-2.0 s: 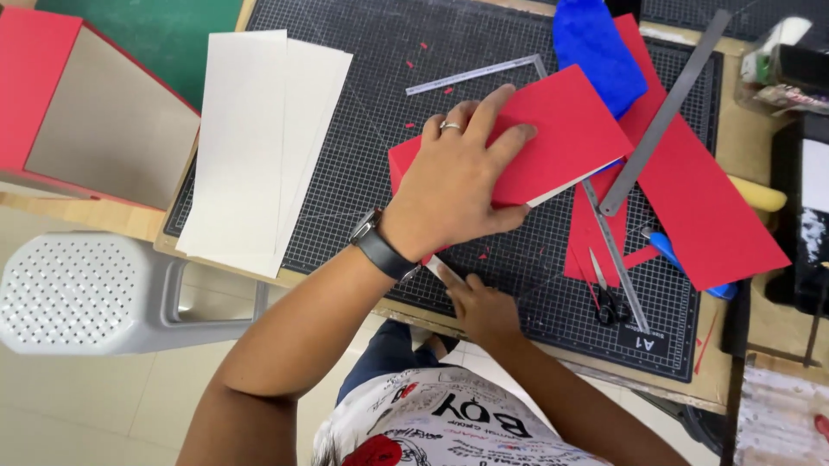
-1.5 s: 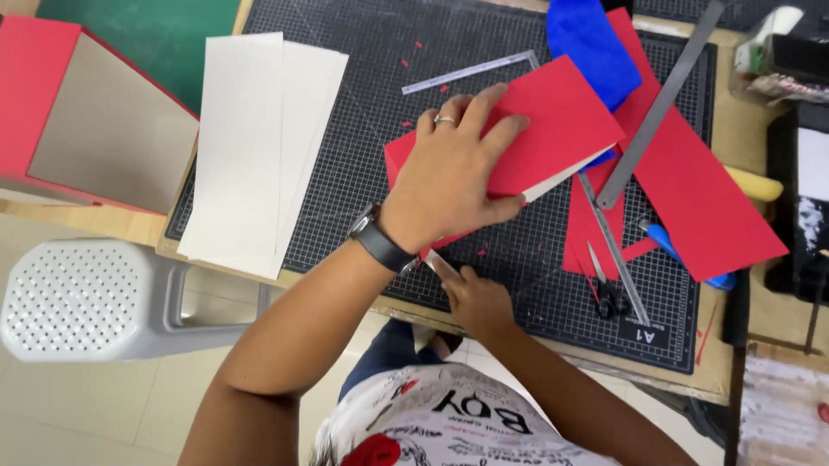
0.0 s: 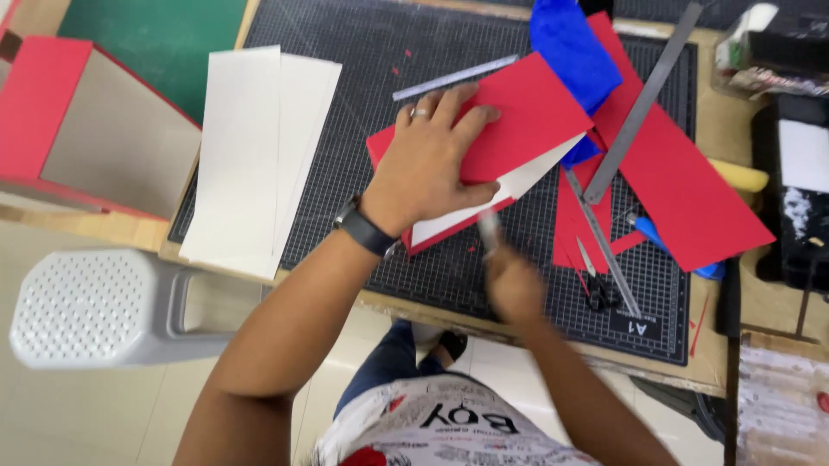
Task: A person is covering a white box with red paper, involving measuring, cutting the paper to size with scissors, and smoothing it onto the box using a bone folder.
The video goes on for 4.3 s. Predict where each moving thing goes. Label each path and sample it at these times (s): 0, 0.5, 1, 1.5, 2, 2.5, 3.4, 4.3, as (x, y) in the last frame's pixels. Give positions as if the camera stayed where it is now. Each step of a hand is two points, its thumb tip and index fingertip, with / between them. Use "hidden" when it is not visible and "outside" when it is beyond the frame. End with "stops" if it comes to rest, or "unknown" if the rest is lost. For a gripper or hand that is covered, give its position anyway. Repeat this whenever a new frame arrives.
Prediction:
red paper-covered box with white interior: (482, 149) (481, 146) (477, 146) (480, 143) (426, 156) (439, 156) (429, 151) (433, 134)
white bone folder: (491, 236) (436, 263) (508, 223) (426, 266) (593, 245) (557, 199) (533, 203) (461, 238)
left hand: (493, 193)/(492, 112) (491, 187)/(493, 115) (486, 191)/(490, 118) (487, 188)/(492, 119) (339, 119)/(343, 123) (458, 234)/(464, 198) (488, 191)/(485, 191) (496, 152)/(488, 165)
right hand: (493, 257)/(495, 244) (440, 291)/(442, 287) (509, 244)/(511, 221) (432, 286)/(429, 261) (585, 274)/(599, 240) (518, 208)/(554, 191) (542, 217)/(533, 221) (483, 255)/(476, 227)

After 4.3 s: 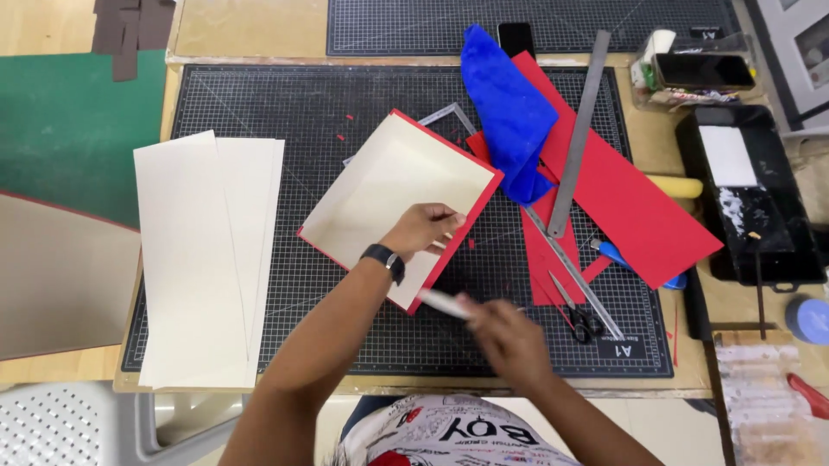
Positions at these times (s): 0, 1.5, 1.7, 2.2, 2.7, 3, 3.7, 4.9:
red paper-covered box with white interior: (399, 207) (398, 208) (396, 206) (398, 193) (394, 151) (375, 151) (428, 200) (428, 201)
white bone folder: (448, 306) (501, 186) (529, 196) (488, 268) (506, 292) stops
black-handled scissors: (574, 311) (574, 311) (574, 311) (574, 311) (574, 304) (574, 308) (566, 276) (562, 268)
left hand: (466, 216)/(460, 227) (468, 238)/(460, 236) (471, 217)/(463, 217) (471, 172)/(459, 176) (439, 157)/(437, 159) (392, 171)/(399, 170) (513, 202)/(512, 184) (514, 205)/(513, 187)
right hand: (475, 323)/(463, 298) (496, 203)/(502, 181) (526, 217)/(530, 203) (491, 301)/(498, 267) (577, 320)/(589, 307) (584, 329)/(598, 323) (547, 304)/(539, 305) (554, 292)/(556, 315)

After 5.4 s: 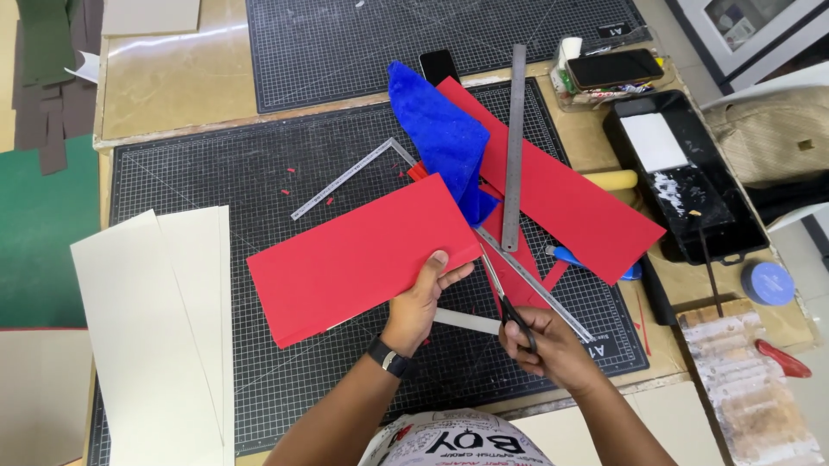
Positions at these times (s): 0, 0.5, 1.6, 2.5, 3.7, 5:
black-handled scissors: (505, 303) (529, 279) (492, 317) (363, 403) (368, 394) (460, 290)
left hand: (444, 250)/(438, 228) (440, 254)/(429, 224) (303, 348)/(290, 326) (323, 356)/(317, 329) (323, 355)/(316, 329) (343, 307)/(333, 294)
right hand: (508, 326)/(512, 350) (503, 284)/(519, 271) (470, 339)/(478, 329) (373, 420)/(391, 424) (379, 414)/(400, 419) (439, 310)/(454, 312)

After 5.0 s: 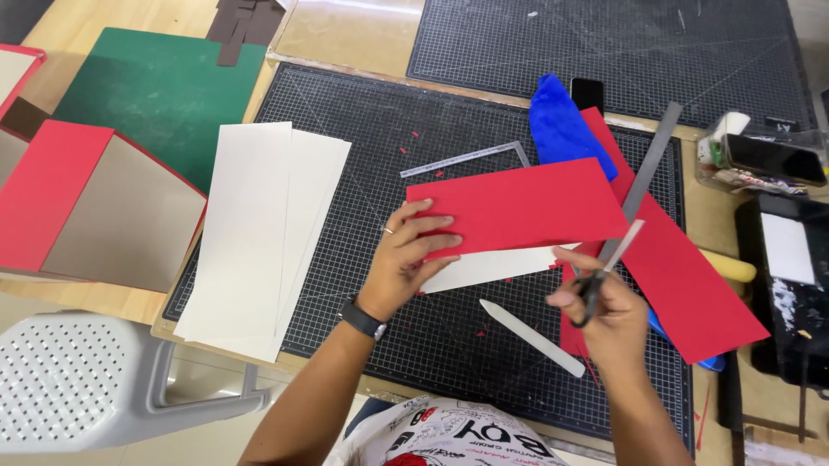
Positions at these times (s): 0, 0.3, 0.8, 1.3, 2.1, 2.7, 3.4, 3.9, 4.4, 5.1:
black-handled scissors: (600, 274) (669, 281) (674, 270) (671, 244) (641, 312) (603, 323) (612, 324) (631, 317) (638, 289) (623, 261)
left hand: (460, 256)/(460, 239) (490, 262)/(480, 221) (595, 241)/(607, 209) (588, 202)/(597, 175) (603, 333)/(597, 304) (599, 255)/(597, 253) (593, 260)/(597, 262) (592, 261)/(595, 265) (588, 315)/(604, 292) (571, 224)/(587, 213)
right hand: (551, 292)/(559, 302) (624, 281)/(627, 272) (653, 270)/(620, 286) (640, 245)/(616, 260) (598, 320)/(601, 323) (582, 340)/(577, 350) (596, 342)/(593, 365) (588, 334)/(591, 337) (605, 268)/(661, 268) (613, 237)/(653, 241)

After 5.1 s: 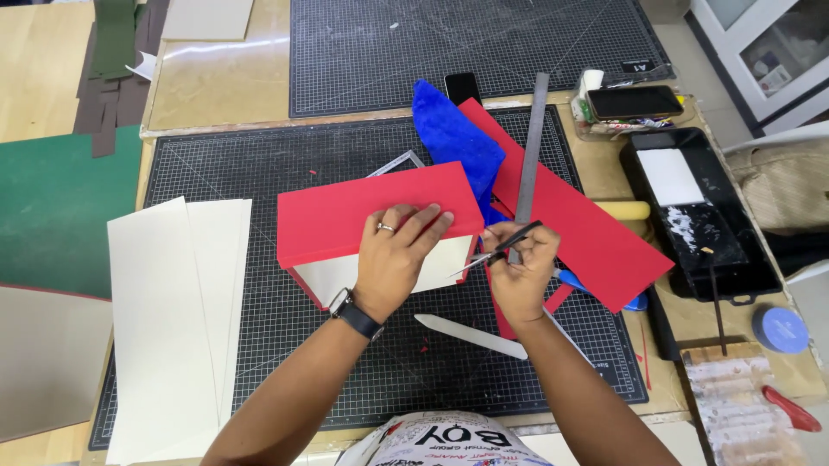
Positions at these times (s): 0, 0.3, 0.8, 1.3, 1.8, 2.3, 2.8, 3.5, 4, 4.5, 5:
red paper-covered box with white interior: (378, 233) (378, 225) (375, 223) (373, 210) (367, 253) (369, 252) (372, 248) (380, 262) (379, 262) (382, 260) (372, 268)
white bone folder: (471, 337) (471, 337) (471, 337) (471, 337) (471, 337) (460, 347) (509, 292) (475, 232) (481, 229) (510, 240) (507, 317)
black-handled scissors: (497, 251) (506, 245) (484, 238) (470, 281) (569, 335) (561, 337) stops
left hand: (438, 232)/(449, 217) (437, 213)/(445, 200) (434, 214)/(442, 203) (428, 201)/(439, 185) (437, 233)/(456, 237) (431, 281)/(430, 275) (459, 278)/(469, 248) (478, 256)/(474, 232) (477, 253)/(472, 232) (478, 261)/(477, 237) (423, 252)/(404, 226)
right hand: (486, 230)/(520, 224) (482, 235)/(524, 223) (478, 214)/(502, 215) (477, 280)/(485, 263) (570, 345)/(603, 322) (483, 356)/(492, 341) (512, 336)/(524, 309) (470, 265)/(477, 244) (473, 260)/(483, 239) (499, 275)/(511, 255) (449, 302)/(460, 266)

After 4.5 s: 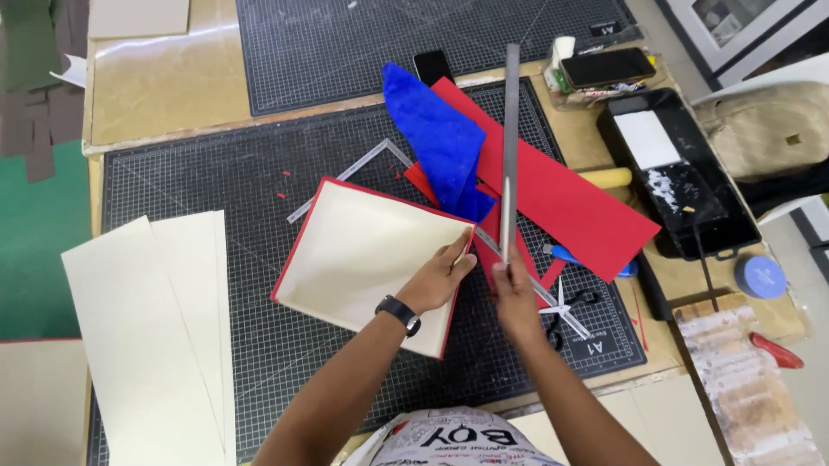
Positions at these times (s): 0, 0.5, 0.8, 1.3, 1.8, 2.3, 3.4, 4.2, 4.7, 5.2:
red paper-covered box with white interior: (376, 265) (367, 275) (370, 265) (381, 274) (391, 271) (395, 255) (396, 281) stops
white bone folder: (505, 228) (507, 304) stops
thin dark glue brush: (702, 259) (702, 259) (702, 259) (696, 252) (719, 220) (667, 151) (735, 182) (481, 184) (525, 254) (568, 291)
left hand: (476, 254)/(470, 228) (418, 252)/(393, 225) (445, 230)/(417, 192) (453, 242)/(433, 201) (466, 237)/(446, 197) (467, 235)/(448, 197) (378, 195)/(388, 149) (393, 195)/(418, 154) stops
right hand: (497, 264)/(506, 241) (451, 300)/(458, 261) (454, 271)/(453, 265) (709, 265)/(728, 261) (737, 217)/(735, 218) (691, 138)/(689, 146) (753, 166)/(730, 180) (467, 169)/(456, 179) (506, 243)/(494, 249) (547, 277)/(544, 298)

